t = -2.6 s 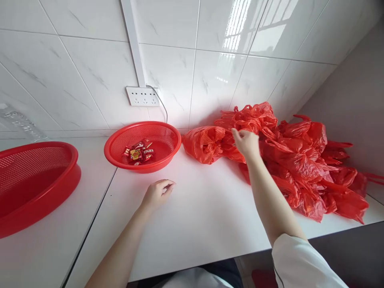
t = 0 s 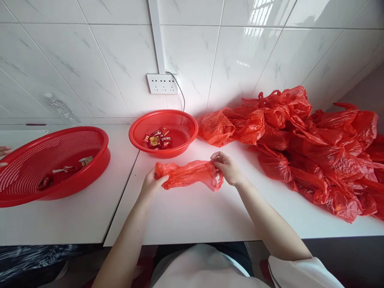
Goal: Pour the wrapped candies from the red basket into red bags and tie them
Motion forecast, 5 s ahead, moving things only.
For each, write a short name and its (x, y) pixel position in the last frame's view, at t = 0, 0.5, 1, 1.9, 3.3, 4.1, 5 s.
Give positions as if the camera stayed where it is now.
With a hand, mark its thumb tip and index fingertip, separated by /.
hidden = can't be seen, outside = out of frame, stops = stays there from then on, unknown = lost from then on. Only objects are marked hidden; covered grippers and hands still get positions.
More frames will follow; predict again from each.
red plastic basket: (164, 133) (164, 133) (164, 133) (164, 133) (185, 126) (181, 123) (152, 131)
red plastic basket: (53, 165) (53, 165) (53, 165) (53, 165) (53, 165) (53, 165) (42, 168)
red plastic bag: (189, 174) (201, 173) (192, 182) (180, 173) (186, 176) (184, 170) (185, 171)
bunch of wrapped candies: (158, 139) (158, 139) (158, 139) (158, 139) (186, 154) (185, 166) (185, 166)
left hand: (169, 175)/(168, 171) (187, 178)/(192, 175) (181, 190)/(186, 175) (168, 166)/(168, 158) (158, 162)/(152, 165) (159, 163)/(157, 163) (80, 185)/(79, 180)
right hand: (213, 164)/(213, 161) (209, 161)/(208, 161) (200, 177)/(188, 174) (191, 132)/(194, 139) (227, 144)/(222, 144) (231, 154)/(232, 157) (194, 136)/(189, 137)

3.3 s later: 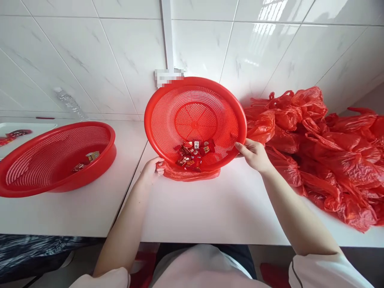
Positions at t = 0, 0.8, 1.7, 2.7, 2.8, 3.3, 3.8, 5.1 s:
red plastic basket: (196, 124) (192, 121) (161, 128) (66, 159) stops
red plastic basket: (59, 158) (59, 158) (53, 160) (100, 98) (125, 106) (158, 124) (157, 127) (157, 127)
red plastic bag: (192, 174) (191, 169) (192, 170) (192, 170) (192, 170) (192, 170) (192, 170) (205, 172)
bunch of wrapped candies: (193, 153) (191, 165) (191, 165) (191, 165) (191, 165) (191, 165) (191, 165) hidden
bunch of wrapped candies: (87, 161) (87, 161) (87, 161) hidden hidden (162, 137) (159, 141) (158, 140)
left hand: (165, 159)/(158, 162) (165, 161)/(163, 161) (87, 179)/(86, 174) (114, 138)/(115, 129) (130, 139)/(134, 131) (157, 147)/(161, 145) (151, 150)/(154, 143) (214, 132)/(214, 138)
right hand: (237, 144)/(231, 144) (241, 155)/(241, 157) (202, 135)/(197, 135) (120, 187)/(117, 181) (126, 203)/(119, 202) (211, 233)/(198, 230) (222, 164)/(217, 161) (216, 145)/(213, 134)

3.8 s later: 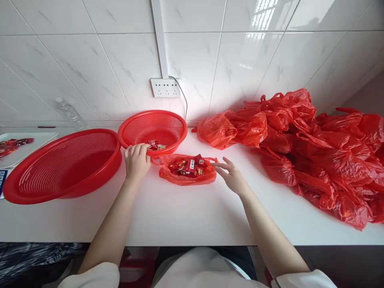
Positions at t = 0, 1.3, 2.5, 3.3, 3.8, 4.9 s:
red plastic bag: (188, 172) (195, 174) (193, 169) (199, 178) (197, 177) hidden
left hand: (147, 155)/(150, 148) (204, 135)/(205, 142) (182, 151)/(185, 151) (176, 189)/(178, 167) unknown
right hand: (216, 166)/(211, 164) (206, 148)/(203, 138) (201, 141)/(198, 136) (220, 158)/(219, 150) (200, 173)/(199, 174) unknown

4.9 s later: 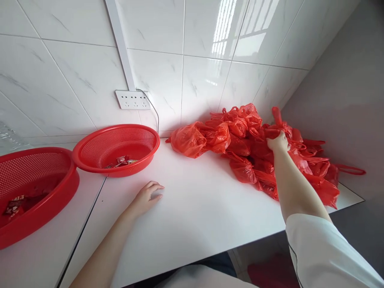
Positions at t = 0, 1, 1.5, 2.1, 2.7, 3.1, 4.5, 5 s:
red plastic bag: hidden (221, 127) (203, 117) (198, 129) (176, 172) (165, 194) (169, 184) (166, 188)
bundle of red plastic bags: (188, 140) (201, 149) (189, 140) (188, 142) (186, 145) stops
left hand: (163, 194)/(166, 190) (163, 195)/(167, 185) (197, 161)/(195, 142) unknown

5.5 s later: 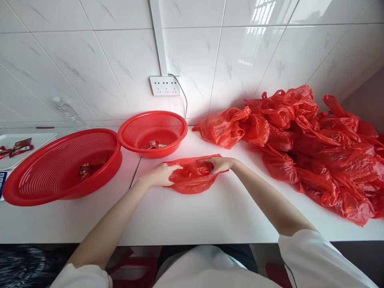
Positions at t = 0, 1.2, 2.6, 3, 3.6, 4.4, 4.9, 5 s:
red plastic basket: (65, 166) (65, 166) (65, 166) (64, 167) outside (140, 118) (150, 129) (149, 133)
red plastic basket: (153, 134) (169, 117) (205, 76) (164, 121) (120, 153) (60, 171) stops
red plastic bag: (192, 174) (182, 172) (184, 168) stops
bunch of wrapped candies: (155, 145) (169, 138) (183, 165) stops
left hand: (173, 183)/(184, 169) (163, 165)/(165, 163) (154, 162)/(155, 161) (100, 182)/(99, 176) (51, 165)/(49, 167) (146, 144)/(152, 144) (149, 153)/(153, 152) (147, 154)/(151, 154)

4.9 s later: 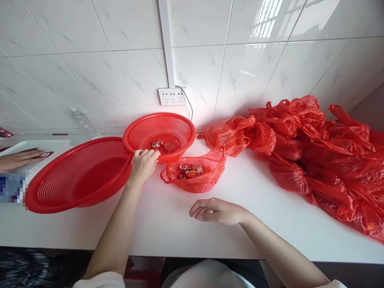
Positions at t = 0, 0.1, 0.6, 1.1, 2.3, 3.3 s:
red plastic bag: (196, 173) (196, 173) (196, 173) (201, 156) (208, 173) (209, 174)
left hand: (156, 160)/(160, 159) (155, 161)/(158, 160) (161, 168)/(157, 168) (172, 131)/(171, 114) (201, 138)/(209, 143) (204, 158)/(211, 156)
right hand: (200, 219)/(191, 216) (200, 216)/(192, 213) (220, 155)/(225, 150) (243, 113)/(238, 117) (221, 143)/(224, 143) (209, 142)/(199, 145)

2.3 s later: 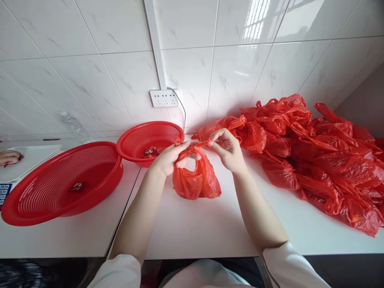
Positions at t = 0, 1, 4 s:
red plastic bag: (196, 176) (197, 176) (320, 114)
bundle of red plastic bags: (217, 130) (217, 130) (222, 138)
left hand: (190, 141)/(198, 145) (194, 160)/(200, 158) (191, 183)/(195, 180)
right hand: (209, 145)/(212, 145) (198, 144)/(189, 148) (237, 128)/(239, 119)

